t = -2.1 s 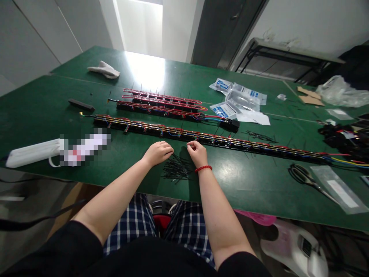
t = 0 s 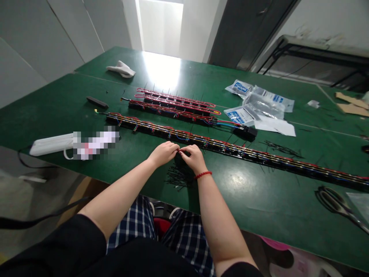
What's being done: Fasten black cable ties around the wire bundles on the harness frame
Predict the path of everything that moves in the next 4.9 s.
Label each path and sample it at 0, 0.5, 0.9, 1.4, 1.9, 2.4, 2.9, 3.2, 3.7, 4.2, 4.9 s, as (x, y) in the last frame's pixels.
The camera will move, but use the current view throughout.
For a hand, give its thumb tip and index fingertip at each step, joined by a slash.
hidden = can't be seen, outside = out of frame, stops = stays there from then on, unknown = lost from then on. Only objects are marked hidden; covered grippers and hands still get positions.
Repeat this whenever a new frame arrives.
black cable tie: (179, 151) (180, 150) (183, 149) (186, 147) (186, 145) (188, 145) (188, 146) (188, 145) (198, 135) stops
left hand: (177, 151)/(178, 151) (177, 151)/(179, 150) (175, 149)/(176, 149) (176, 149)/(177, 150) (177, 144)/(177, 143) (184, 137)/(186, 136) (186, 138)/(188, 132) stops
right hand: (180, 152)/(178, 152) (183, 152)/(181, 152) (188, 146)/(188, 147) (190, 146)/(191, 144) (190, 146)/(190, 144) (191, 145)/(192, 144) (191, 144)/(192, 144) (191, 144)/(192, 144) (200, 134)/(201, 133) stops

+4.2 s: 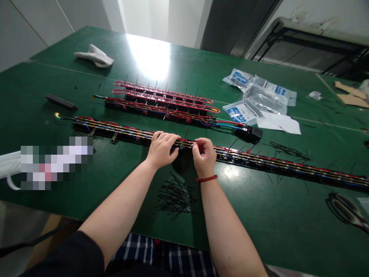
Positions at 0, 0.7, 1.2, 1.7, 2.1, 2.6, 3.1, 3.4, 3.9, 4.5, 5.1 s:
black cable tie: (193, 143) (193, 142) (198, 140) (195, 140) (193, 140) (192, 140) (188, 140) (189, 140) (187, 143) stops
left hand: (178, 148)/(181, 139) (179, 144)/(181, 139) (179, 145)/(181, 139) (179, 144)/(181, 138) (179, 144)/(181, 138) (179, 144)/(181, 138) (177, 148)/(185, 139) (179, 150)/(186, 139) (181, 147)/(183, 148) (182, 144)/(182, 146) (181, 144)/(182, 144)
right hand: (195, 143)/(195, 141) (195, 142)/(195, 140) (200, 141)/(201, 139) (198, 139)/(198, 138) (196, 138)/(196, 137) (194, 139)/(194, 138) (192, 139)/(190, 139) (191, 139)/(190, 139) (191, 140)/(190, 140) (188, 141)/(188, 142) (186, 142)/(184, 142)

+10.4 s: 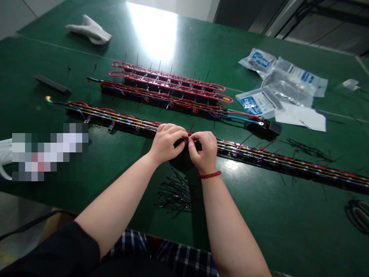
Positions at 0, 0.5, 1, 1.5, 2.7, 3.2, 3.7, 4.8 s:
black cable tie: (189, 138) (188, 140) (187, 142) (187, 143) (188, 143) (188, 144) (186, 143) (179, 149)
right hand: (191, 139)/(190, 141) (191, 142)/(189, 144) (190, 145)/(188, 148) (190, 146)/(189, 149) (191, 146)/(188, 146) (190, 147)/(189, 149) (187, 145)/(186, 146) (179, 154)/(180, 158)

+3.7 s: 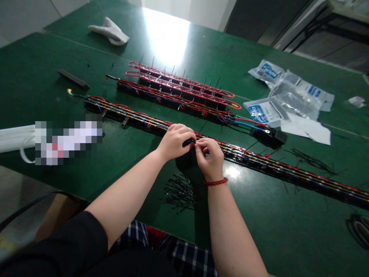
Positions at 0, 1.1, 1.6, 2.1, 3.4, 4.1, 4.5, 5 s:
black cable tie: (195, 143) (188, 149) (192, 144) (191, 145) (190, 146) hidden hidden hidden
left hand: (193, 143)/(195, 140) (192, 140)/(194, 140) (190, 140)/(193, 139) (190, 140)/(193, 140) (178, 139)/(186, 132) (169, 136)/(172, 122) (167, 131)/(171, 124) (175, 134)/(179, 128)
right hand: (197, 145)/(196, 146) (187, 153)/(188, 157) (193, 146)/(192, 148) (193, 147)/(192, 150) (192, 149)/(190, 150) (192, 166)/(191, 162) (192, 166)/(191, 159) (191, 166)/(191, 159)

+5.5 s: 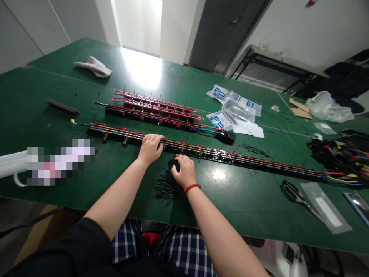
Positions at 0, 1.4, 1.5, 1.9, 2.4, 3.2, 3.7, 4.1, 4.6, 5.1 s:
left hand: (162, 144)/(164, 139) (162, 166)/(164, 167) (161, 166)/(163, 166) (161, 164)/(163, 164) (164, 166)/(166, 164) (166, 160)/(167, 160) (166, 164)/(169, 164) (166, 162)/(167, 162) (166, 161)/(167, 162) (164, 158)/(166, 159)

